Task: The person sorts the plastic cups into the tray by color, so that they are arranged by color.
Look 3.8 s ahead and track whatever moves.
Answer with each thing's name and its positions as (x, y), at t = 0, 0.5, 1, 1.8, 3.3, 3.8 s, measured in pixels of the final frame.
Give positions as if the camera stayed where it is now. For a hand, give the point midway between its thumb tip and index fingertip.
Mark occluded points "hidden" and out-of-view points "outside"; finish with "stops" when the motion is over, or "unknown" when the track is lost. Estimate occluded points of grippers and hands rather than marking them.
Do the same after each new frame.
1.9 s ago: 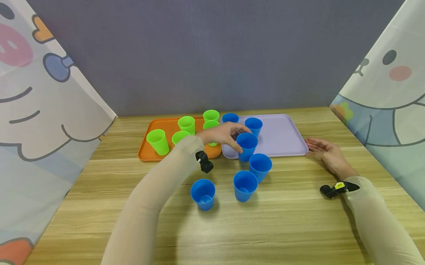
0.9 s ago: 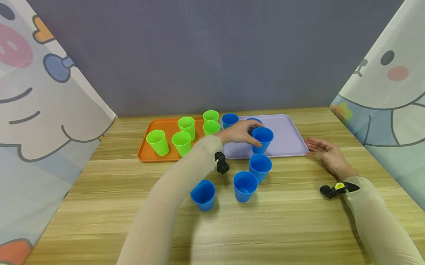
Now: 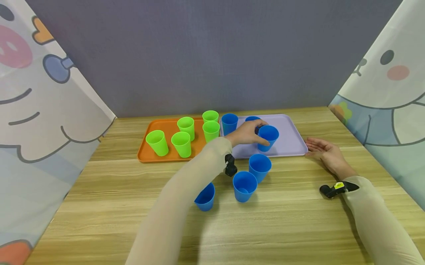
left hand: (272, 135) (272, 133) (274, 136) (273, 133) (250, 147) (233, 146)

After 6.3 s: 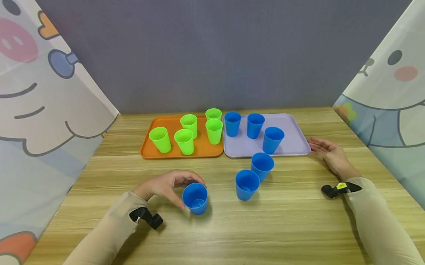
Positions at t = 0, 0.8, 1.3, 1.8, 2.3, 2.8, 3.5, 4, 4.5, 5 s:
blue plastic cup: (195, 198) (198, 180) (211, 162) (222, 151) (234, 145) (244, 141) (252, 138) (254, 139) stops
left hand: (193, 199) (195, 179) (209, 161) (221, 149) (233, 142) (245, 136) (254, 132) (257, 132) stops

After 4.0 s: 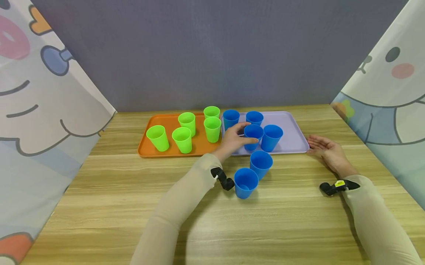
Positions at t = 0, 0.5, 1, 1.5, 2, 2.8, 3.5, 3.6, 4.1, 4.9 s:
left hand: (255, 131) (257, 130) (258, 130) (258, 130) (257, 130) (243, 125) (255, 152) (256, 153) (261, 159) (266, 160)

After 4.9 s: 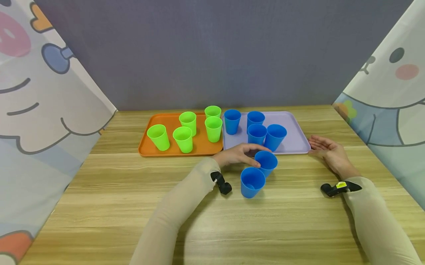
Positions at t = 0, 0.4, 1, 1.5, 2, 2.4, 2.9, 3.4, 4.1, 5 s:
blue plastic cup: (266, 163) (267, 161) (262, 158) (253, 153) (241, 145) (237, 140) (237, 137) (237, 135) (238, 130) (239, 128)
left hand: (267, 160) (268, 159) (263, 155) (253, 150) (241, 140) (238, 135) (237, 133) (238, 131) (238, 126) (239, 123)

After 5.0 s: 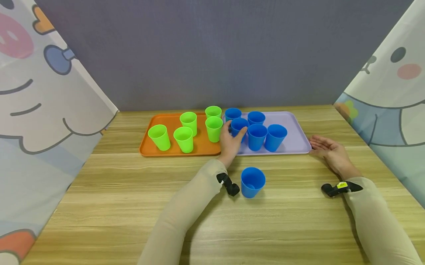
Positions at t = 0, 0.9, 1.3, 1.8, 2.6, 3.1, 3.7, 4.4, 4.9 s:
blue plastic cup: (252, 182) (252, 182) (252, 182) (252, 182) (252, 182) (252, 182) (253, 182) (250, 176) (242, 160)
left hand: (239, 123) (239, 121) (239, 122) (236, 127) (247, 156) (252, 178) (252, 180) (250, 174) (242, 156)

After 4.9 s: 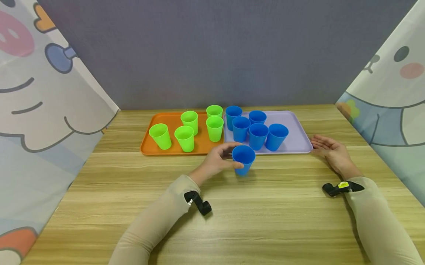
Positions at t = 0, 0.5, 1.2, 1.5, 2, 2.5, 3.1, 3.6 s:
blue plastic cup: (243, 160) (236, 145) (236, 138) stops
left hand: (243, 156) (236, 140) (237, 134) (237, 135) (236, 135) (234, 135) stops

